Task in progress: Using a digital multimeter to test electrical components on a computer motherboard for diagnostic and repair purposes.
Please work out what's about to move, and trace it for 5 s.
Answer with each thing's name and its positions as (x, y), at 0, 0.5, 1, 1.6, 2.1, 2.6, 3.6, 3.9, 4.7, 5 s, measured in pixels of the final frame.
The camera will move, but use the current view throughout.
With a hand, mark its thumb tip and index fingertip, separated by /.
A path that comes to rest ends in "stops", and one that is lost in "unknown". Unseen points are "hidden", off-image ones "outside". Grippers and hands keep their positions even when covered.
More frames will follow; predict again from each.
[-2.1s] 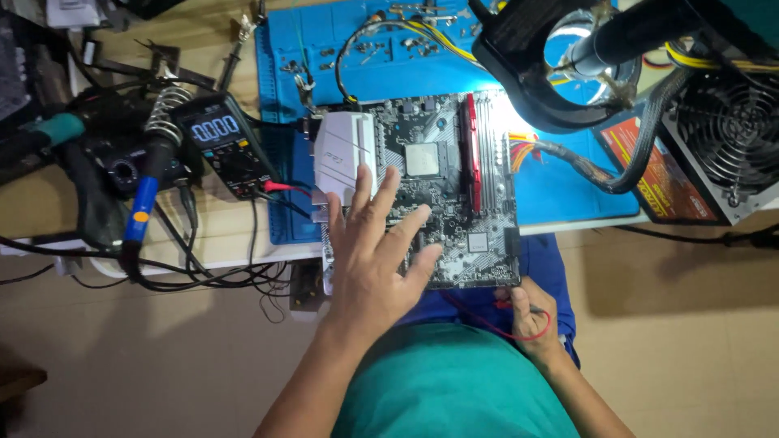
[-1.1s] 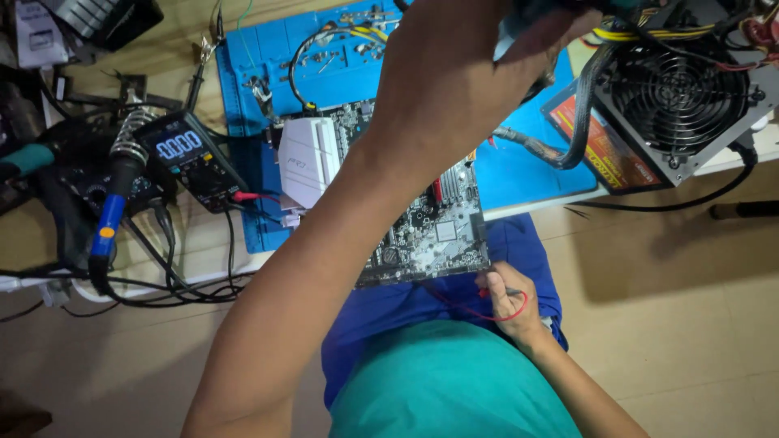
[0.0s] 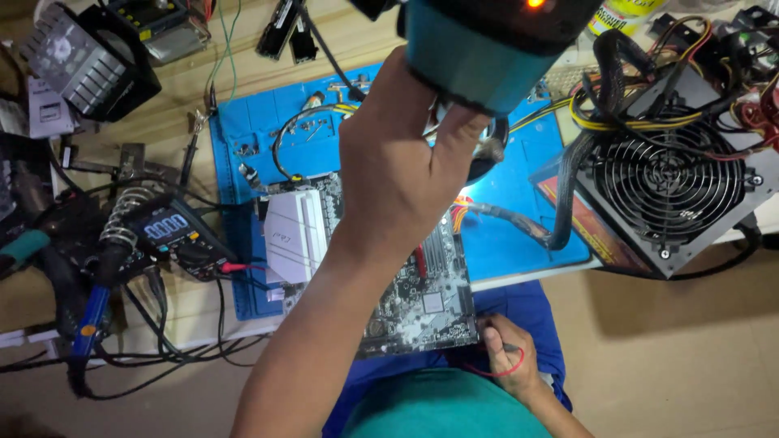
teal microscope camera with ring light: (472, 61) (466, 77) (482, 79) (481, 64) (491, 66) (494, 63) (494, 61) (496, 60) (495, 67) (494, 68)
left hand: (483, 102)/(468, 67) (473, 106)/(461, 73) (474, 112)/(466, 76) (477, 125)/(474, 92) (498, 127)/(475, 97) (497, 127)/(482, 91) (499, 126)/(487, 96) (501, 124)/(486, 94) (494, 126)/(489, 95) (497, 127)/(483, 91)
right hand: (489, 330)/(480, 337) (490, 327)/(477, 333) (492, 324)/(482, 333) (494, 318)/(478, 325) stops

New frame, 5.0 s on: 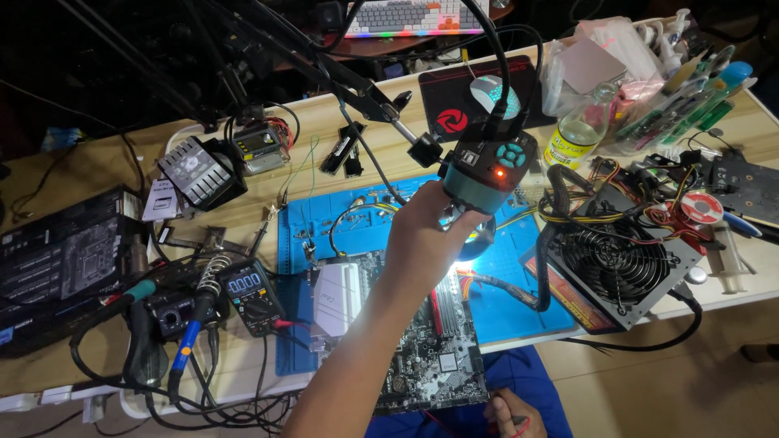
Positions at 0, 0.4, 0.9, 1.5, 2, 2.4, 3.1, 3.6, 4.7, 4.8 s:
left hand: (483, 215)/(473, 196) (486, 217)/(473, 197) (485, 217)/(473, 198) (487, 217)/(472, 200) (489, 224)/(473, 201) (483, 224)/(473, 199) (405, 296)/(394, 268) (397, 360)/(391, 332) (451, 338)/(434, 290) (450, 337)/(433, 290)

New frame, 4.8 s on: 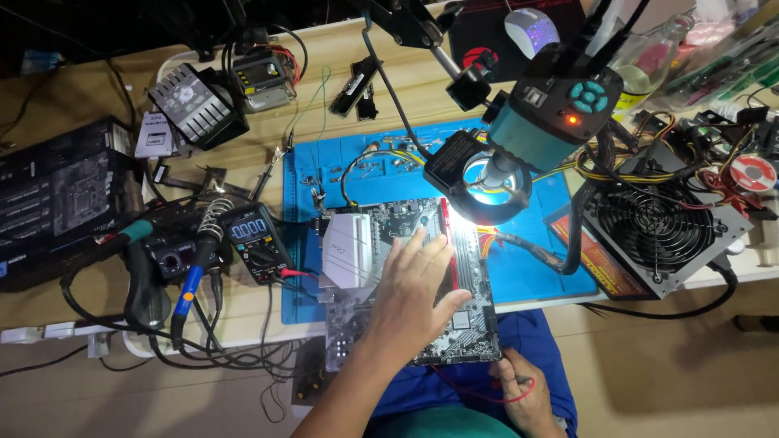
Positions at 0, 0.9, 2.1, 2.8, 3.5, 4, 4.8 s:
left hand: (467, 295)/(453, 245) (465, 285)/(456, 247) (496, 288)/(474, 256) (497, 287)/(472, 259) (497, 288)/(476, 253) stops

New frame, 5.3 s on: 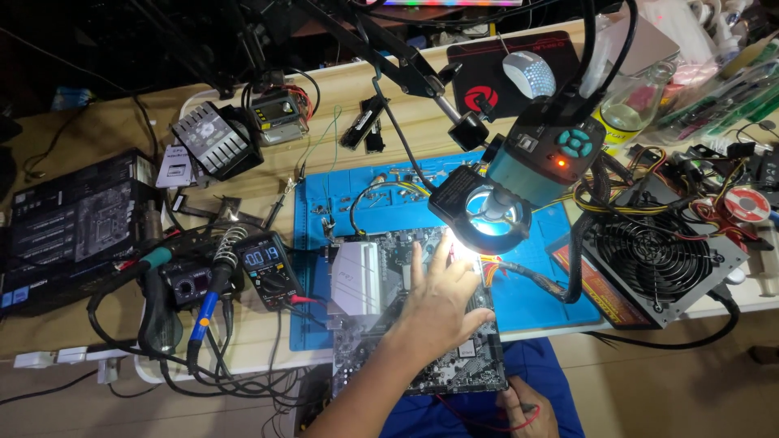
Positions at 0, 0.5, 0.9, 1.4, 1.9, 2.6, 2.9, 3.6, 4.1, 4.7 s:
teal microscope camera with ring light: (529, 172) (529, 172) (529, 172) (529, 172) (529, 172) (529, 172) (529, 172) (523, 173) (514, 211) (527, 231)
left hand: (498, 317)/(481, 288) (498, 316)/(479, 287) (498, 316)/(478, 289) (487, 339)/(480, 295) (467, 388)/(465, 341) (467, 400)/(465, 349) (467, 366)/(462, 328) (518, 208)/(508, 175) (497, 238)/(503, 218) (497, 253)/(501, 234)
right hand: (506, 383)/(496, 389) (506, 384)/(499, 399) (505, 384)/(500, 401) (513, 389)/(504, 409) (520, 395)/(502, 392) (513, 393)/(499, 394) (512, 393)/(498, 394) (512, 388)/(498, 387) (511, 387)/(495, 391) (510, 385)/(502, 402)

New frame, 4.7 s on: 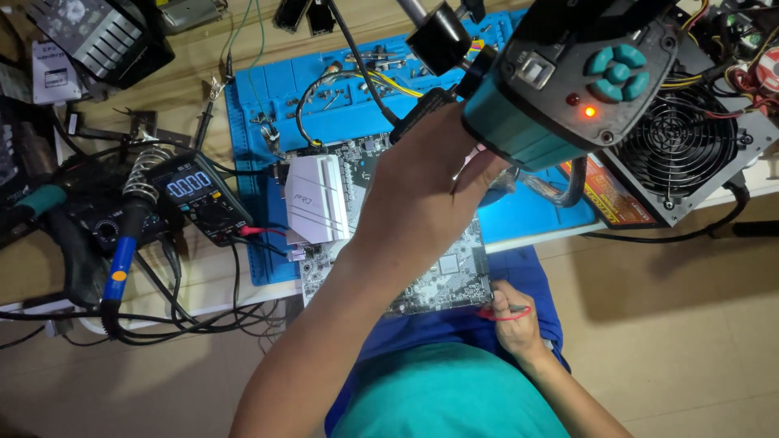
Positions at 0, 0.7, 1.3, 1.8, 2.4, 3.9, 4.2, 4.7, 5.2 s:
teal microscope camera with ring light: (536, 119) (535, 138) (541, 126) (533, 126) (533, 121) (543, 118) stops
red multimeter probe: (504, 311) (503, 311) (504, 310) (504, 308) (503, 307) (525, 340) (536, 321) (481, 244) (475, 237)
left hand: (498, 153)/(504, 125) (494, 166)/(497, 140) (504, 166)/(507, 136) (512, 159)/(507, 140) (517, 164)/(507, 141) (484, 172)/(478, 114) (439, 191)/(426, 149) (414, 228)/(408, 196) (403, 240)/(399, 214)
right hand: (497, 292)/(488, 307) (496, 291)/(484, 306) (497, 292)/(485, 304) (496, 289)/(482, 298) (495, 285)/(481, 299) (504, 330)/(492, 310) (537, 332)/(524, 322) (462, 236)/(460, 222) (466, 228)/(462, 212)

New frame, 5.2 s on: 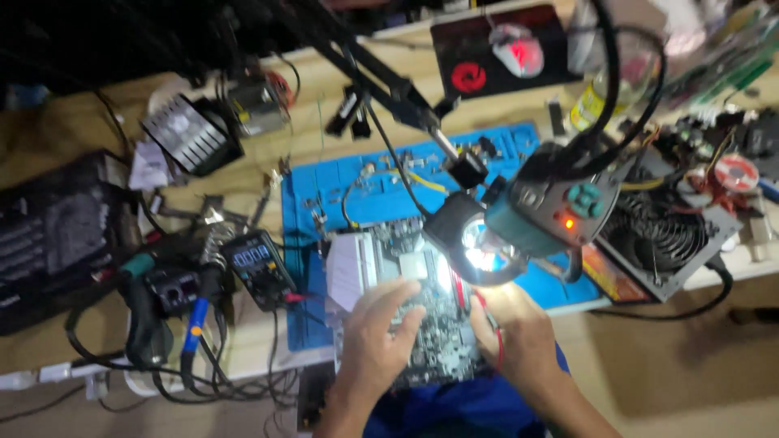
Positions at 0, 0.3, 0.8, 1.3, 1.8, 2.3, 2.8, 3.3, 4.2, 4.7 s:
red multimeter probe: (486, 310) (485, 301) stops
right hand: (477, 302)/(473, 288) (475, 296)/(483, 309) (471, 292)/(489, 319) (474, 299)/(498, 320) (477, 293)/(501, 320) (476, 292)/(498, 317) (476, 291)/(501, 318) stops

